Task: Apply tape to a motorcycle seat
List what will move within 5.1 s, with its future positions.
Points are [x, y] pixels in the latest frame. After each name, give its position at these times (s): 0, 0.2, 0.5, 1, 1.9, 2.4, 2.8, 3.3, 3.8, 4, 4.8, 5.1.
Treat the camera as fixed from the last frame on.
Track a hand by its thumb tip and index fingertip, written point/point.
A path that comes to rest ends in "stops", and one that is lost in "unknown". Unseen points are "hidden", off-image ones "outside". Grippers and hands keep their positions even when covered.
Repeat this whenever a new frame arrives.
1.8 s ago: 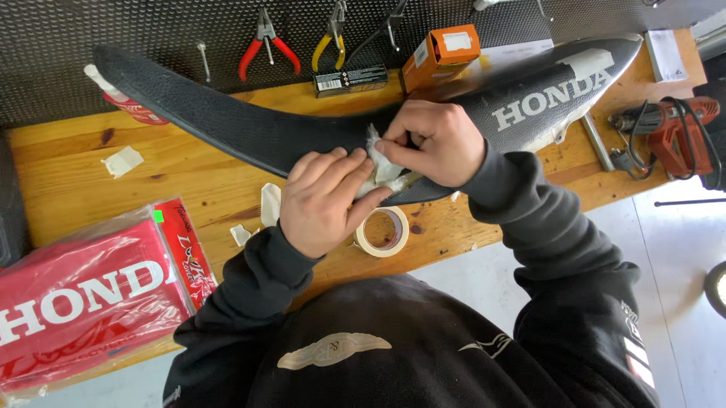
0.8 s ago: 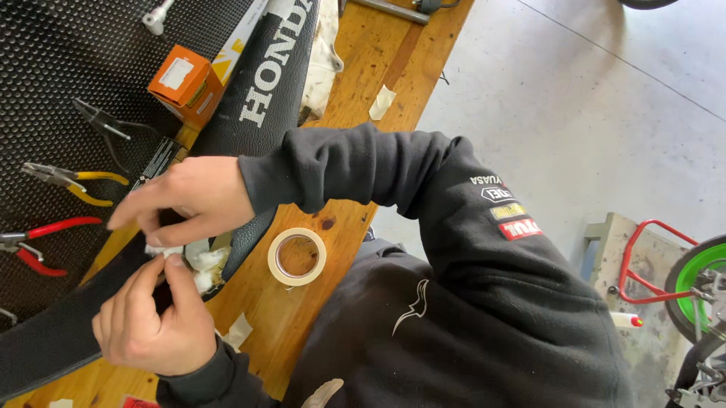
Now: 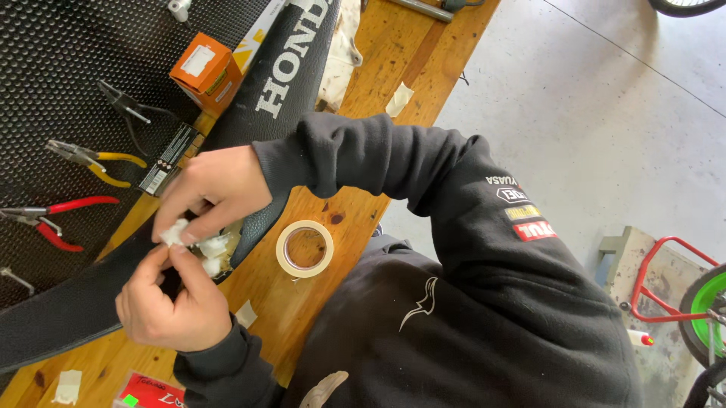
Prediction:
black Honda motorcycle seat: [233, 193] [232, 194] [229, 194] [206, 196] [188, 221] [184, 226] [187, 222] [188, 218] [185, 204] [183, 199] [189, 189] [189, 188]
crumpled scrap of masking tape: [213, 245] [213, 245] [213, 245] [185, 250] [182, 256] [179, 260] [178, 260] [174, 268] [153, 257] [139, 249] [147, 226] [148, 222]
strip of white cotton wadding: [175, 233] [180, 238] [179, 240] [178, 239] [163, 234] [159, 236] [160, 234] [167, 237] [155, 237] [150, 233] [153, 227] [148, 222]
left hand: [164, 244]/[164, 247] [181, 242]/[160, 234] [177, 243]/[166, 242] [188, 242]/[170, 245] [238, 254]/[187, 243] [235, 258]/[185, 244] [235, 261]/[188, 246] [214, 259]/[187, 253] [178, 244]/[169, 255] [153, 249]/[158, 251] [155, 233]/[144, 220] [156, 232]/[153, 224]
right hand: [183, 246]/[158, 244] [183, 239]/[179, 244] [171, 240]/[189, 240] [158, 240]/[166, 239] [153, 225]/[144, 217] [151, 232]/[143, 225] [149, 220]/[148, 216] [166, 225]/[157, 225] [145, 222]/[145, 228] [147, 220]/[144, 221] [143, 223]/[148, 218] [136, 211]/[142, 215]

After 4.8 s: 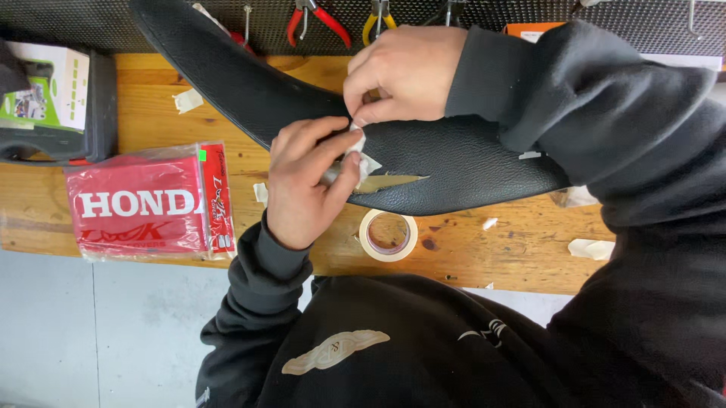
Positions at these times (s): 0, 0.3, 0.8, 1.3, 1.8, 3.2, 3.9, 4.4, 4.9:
left hand: [354, 151]/[361, 135] [356, 157]/[361, 143] [363, 166]/[361, 136] [362, 166]/[360, 142] [383, 168]/[359, 151] [373, 178]/[363, 143] [375, 176]/[357, 150] [380, 188]/[359, 162] [365, 181]/[360, 159]
right hand: [355, 122]/[360, 119] [362, 108]/[360, 112] [360, 115]/[362, 117] [369, 116]/[363, 121] [385, 95]/[378, 98] [368, 117]/[371, 114] [360, 137]/[364, 120] [357, 150]/[371, 134] [355, 145]/[373, 126]

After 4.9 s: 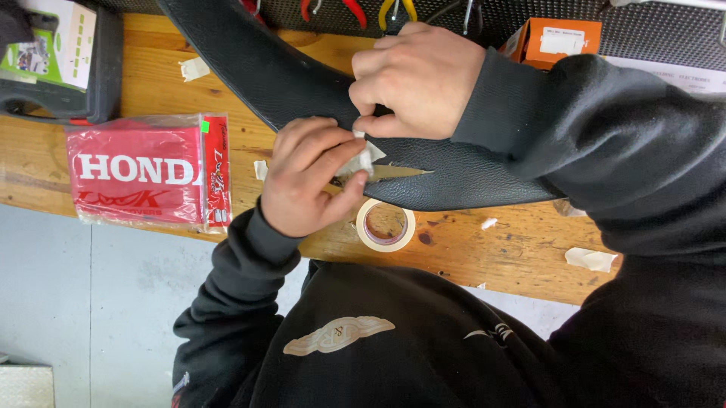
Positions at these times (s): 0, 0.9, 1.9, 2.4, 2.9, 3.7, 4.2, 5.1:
crumpled scrap of masking tape: [365, 156] [365, 155] [366, 153] [370, 152] [371, 155] [364, 155] [367, 154] [381, 226]
left hand: [365, 168]/[362, 144] [375, 180]/[375, 174] [354, 164]/[353, 165] [356, 171]/[364, 162] [362, 160]/[358, 158] [357, 188]/[330, 181] [367, 169]/[348, 162] [378, 227]/[364, 236]
right hand: [358, 130]/[379, 112] [371, 138]/[378, 134] [372, 143]/[360, 141] [371, 140]/[371, 138] [364, 147]/[376, 145] [371, 146]/[362, 136] [370, 146]/[364, 135] [357, 136]/[366, 130]

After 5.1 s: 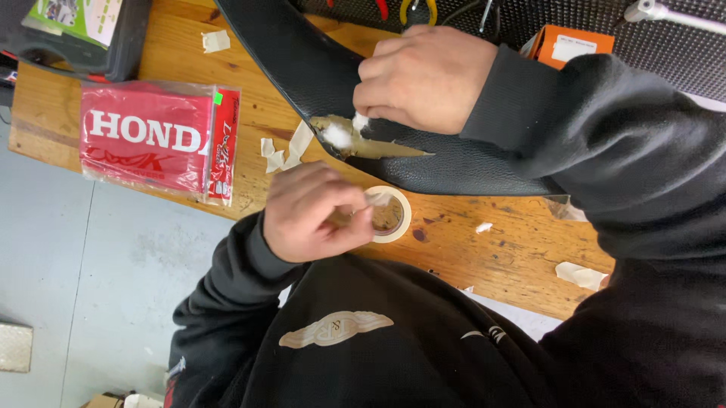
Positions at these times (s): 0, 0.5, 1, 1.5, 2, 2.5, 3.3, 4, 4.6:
crumpled scrap of masking tape: [375, 201] [342, 201] [329, 190] hidden hidden hidden hidden hidden hidden
strip of white cotton wadding: [360, 121] [364, 130] [366, 125] [381, 99] [380, 104] [383, 105] [382, 104] [370, 120] [374, 113]
left hand: [372, 198]/[357, 205] [334, 194]/[331, 200] [318, 187]/[309, 184] [389, 176]/[374, 123] [393, 177]/[375, 131] [391, 177]/[373, 131] [392, 177]/[374, 131] [386, 176]/[360, 132] [398, 180]/[365, 122]
right hand: [363, 113]/[373, 110] [359, 125]/[369, 112] [361, 116]/[364, 103] [369, 110]/[368, 91] [377, 84]/[370, 74] [390, 96]/[382, 85] [398, 103]/[393, 89] [388, 124]/[376, 108] [391, 125]/[372, 100]

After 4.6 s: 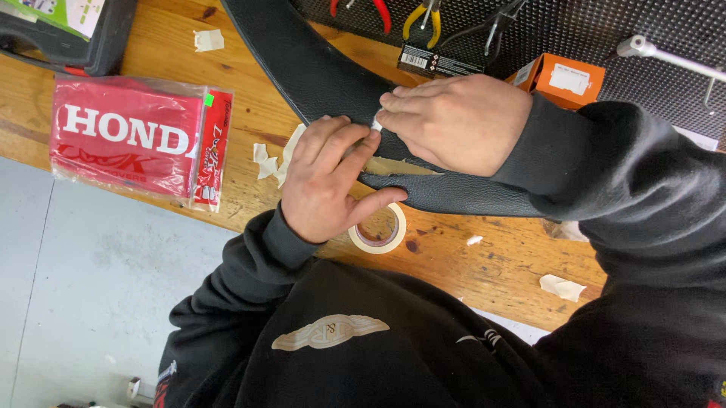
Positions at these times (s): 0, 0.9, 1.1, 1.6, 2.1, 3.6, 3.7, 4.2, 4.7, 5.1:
roll of masking tape: [377, 226] [377, 226] [377, 226] [377, 226] [378, 226] [382, 278] [382, 278] [413, 270] [421, 270] [406, 264]
strip of white cotton wadding: [377, 125] [385, 114] [386, 109] [379, 125] stops
left hand: [408, 196]/[378, 137] [416, 198]/[387, 125] [418, 198]/[387, 114] [354, 231]/[340, 211] [365, 247]/[352, 210] [354, 256]/[357, 254] [354, 255]/[358, 255] [335, 249]/[335, 247] [324, 228]/[302, 196] [364, 271]/[368, 258]
right hand: [401, 141]/[383, 115] [403, 122]/[390, 90] [405, 122]/[387, 78] [443, 249]/[434, 226] [376, 255]/[378, 241] [393, 297]/[391, 278] [393, 296]/[391, 279] [388, 273]/[396, 256] [389, 272]/[393, 268] [373, 263]/[377, 262]

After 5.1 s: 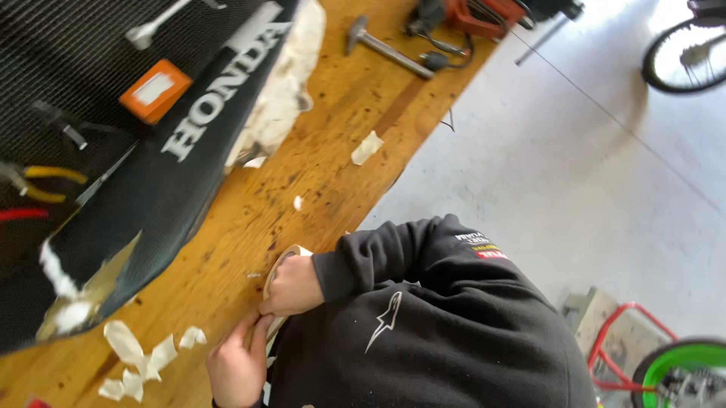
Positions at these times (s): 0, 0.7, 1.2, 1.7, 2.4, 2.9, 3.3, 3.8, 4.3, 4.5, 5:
roll of masking tape: [288, 275] [292, 275] [291, 226] [283, 228] stops
long strip of masking tape: [270, 329] [278, 331] [260, 333] [255, 326] [231, 325] [71, 324] outside outside outside outside outside
left hand: [268, 321]/[260, 312] [269, 312]/[271, 311] [251, 317]/[248, 312] [252, 330]/[249, 319] [199, 346]/[177, 335] [19, 335]/outside outside [25, 259]/[31, 264] [15, 262]/[35, 264] [34, 261]/[30, 240] [14, 273]/[46, 263]
right hand: [266, 309]/[271, 303] [285, 318]/[276, 313] [284, 260]/[269, 242] [282, 321]/[247, 287] [262, 317]/[266, 313] [141, 333]/[103, 330] outside outside outside outside outside

